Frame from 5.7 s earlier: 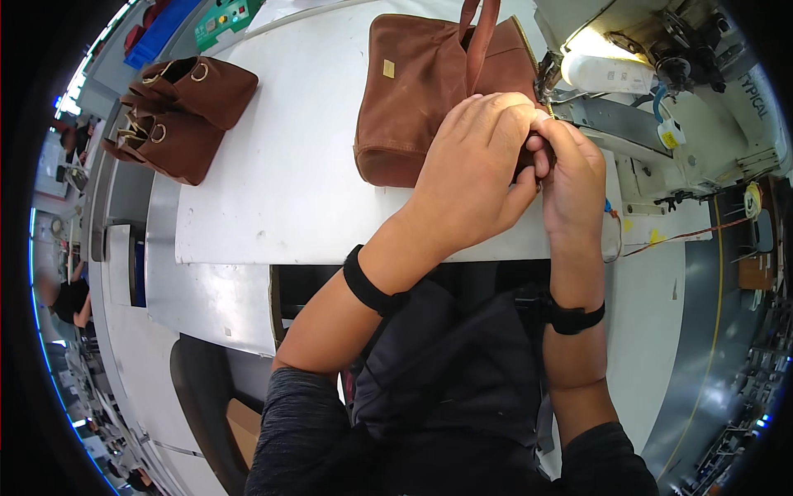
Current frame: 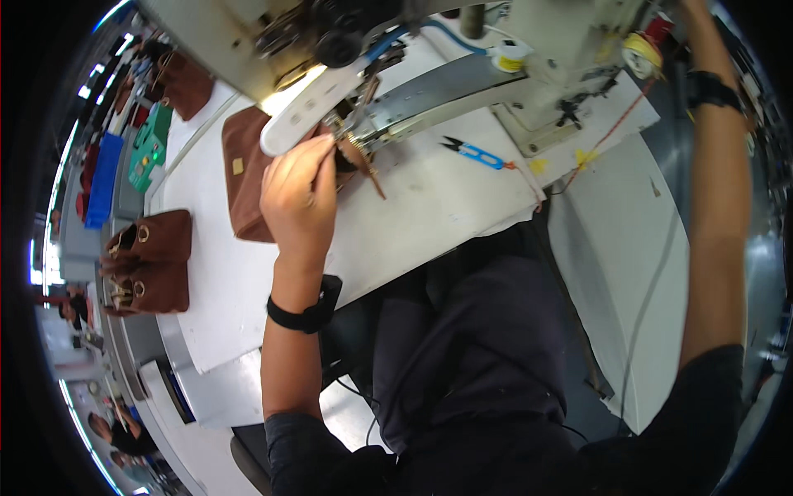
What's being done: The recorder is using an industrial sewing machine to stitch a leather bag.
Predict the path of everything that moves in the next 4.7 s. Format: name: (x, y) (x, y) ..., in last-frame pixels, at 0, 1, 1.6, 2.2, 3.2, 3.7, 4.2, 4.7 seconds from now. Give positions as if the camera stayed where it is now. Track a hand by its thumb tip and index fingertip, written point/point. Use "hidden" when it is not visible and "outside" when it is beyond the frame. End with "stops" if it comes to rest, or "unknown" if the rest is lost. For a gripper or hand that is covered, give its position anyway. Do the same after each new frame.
brown leather handbag: (279, 171) (292, 186) (322, 238) (337, 247) (343, 259) (353, 256) stops
left hand: (328, 154)/(330, 144) (327, 119)/(339, 112) (334, 142)/(350, 145) (330, 142)/(353, 145) (314, 162)/(330, 161) (338, 165)/(347, 151) (352, 167)/(340, 175) (350, 161)/(344, 165)

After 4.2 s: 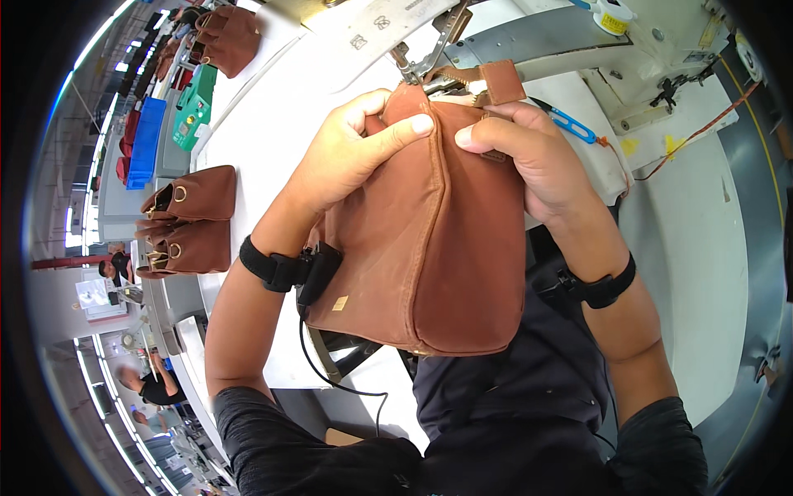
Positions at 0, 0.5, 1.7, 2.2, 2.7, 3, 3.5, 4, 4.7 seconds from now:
brown leather handbag: (424, 229) (425, 224) (437, 203) (427, 203) (447, 202) (451, 197) stops
left hand: (427, 121)/(410, 130) (424, 115)/(415, 119) (421, 97)/(418, 97) (410, 97)/(411, 86) (421, 105)/(415, 94) (426, 113)/(426, 85) (420, 101)/(424, 93) (417, 100)/(413, 103) (413, 102)/(405, 102)
right hand: (464, 135)/(439, 131) (464, 121)/(451, 131) (474, 82)/(511, 40) (441, 77)/(431, 77) (462, 55)/(480, 63) (458, 64)/(480, 64) (457, 67)/(476, 70) (449, 58)/(470, 64) (452, 63)/(467, 67)

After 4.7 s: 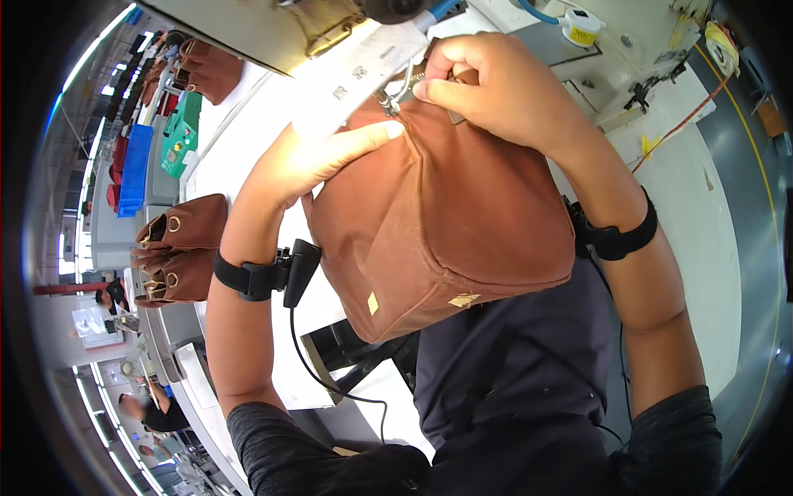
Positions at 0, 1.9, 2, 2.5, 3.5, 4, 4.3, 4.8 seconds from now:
brown leather handbag: (436, 217) (335, 173) (334, 170) (331, 159) (350, 181) (349, 177) (350, 162) (349, 162)
left hand: (393, 130)/(386, 129) (394, 196)/(397, 136) (391, 194)/(395, 134) (374, 187)/(384, 130) (433, 206)/(396, 133) (425, 193)/(390, 135) (405, 167)/(384, 128) (412, 154)/(391, 151)
right hand: (428, 90)/(442, 91) (500, 139)/(498, 117) (499, 144)/(496, 122) (425, 182)/(405, 134) (434, 148)/(416, 162) (438, 143)/(420, 163) (436, 137)/(421, 158) (444, 137)/(415, 158)

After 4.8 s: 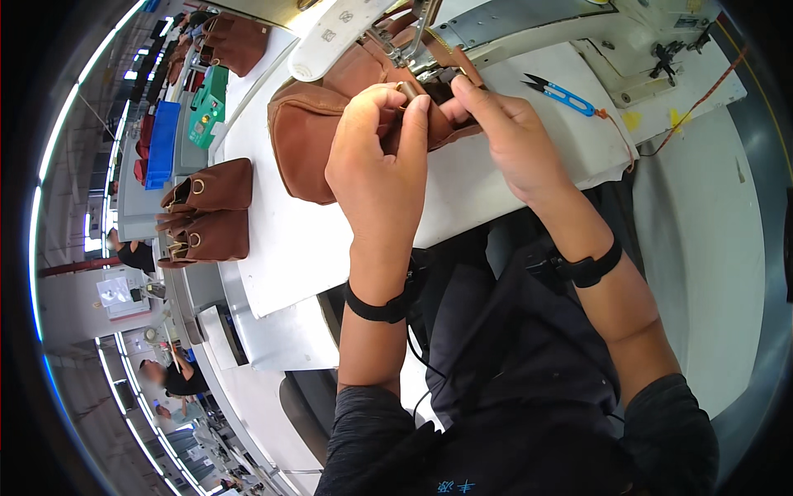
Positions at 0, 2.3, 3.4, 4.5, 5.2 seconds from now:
brown leather handbag: (362, 114) (356, 107) (345, 132) (358, 113) (361, 107)
left hand: (425, 107)/(403, 103) (399, 93)/(399, 96) (396, 110)/(373, 85) (444, 159)/(417, 100) (453, 160)/(409, 94)
right hand: (456, 90)/(429, 112) (436, 94)/(417, 89) (432, 96)/(415, 100) (433, 108)/(420, 113) (437, 94)/(423, 99)

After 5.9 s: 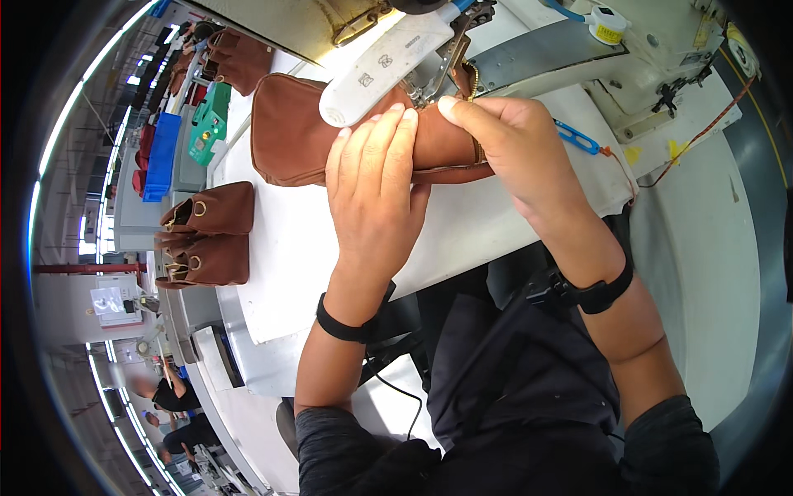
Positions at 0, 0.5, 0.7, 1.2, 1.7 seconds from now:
left hand: (413, 175)/(414, 115) (413, 160)/(425, 122) (413, 162)/(428, 121) (408, 159)/(426, 121) (409, 166)/(426, 119)
right hand: (449, 104)/(438, 128) (466, 101)/(461, 92) (467, 95)/(448, 70) (465, 94)/(426, 79) (463, 115)/(457, 98)

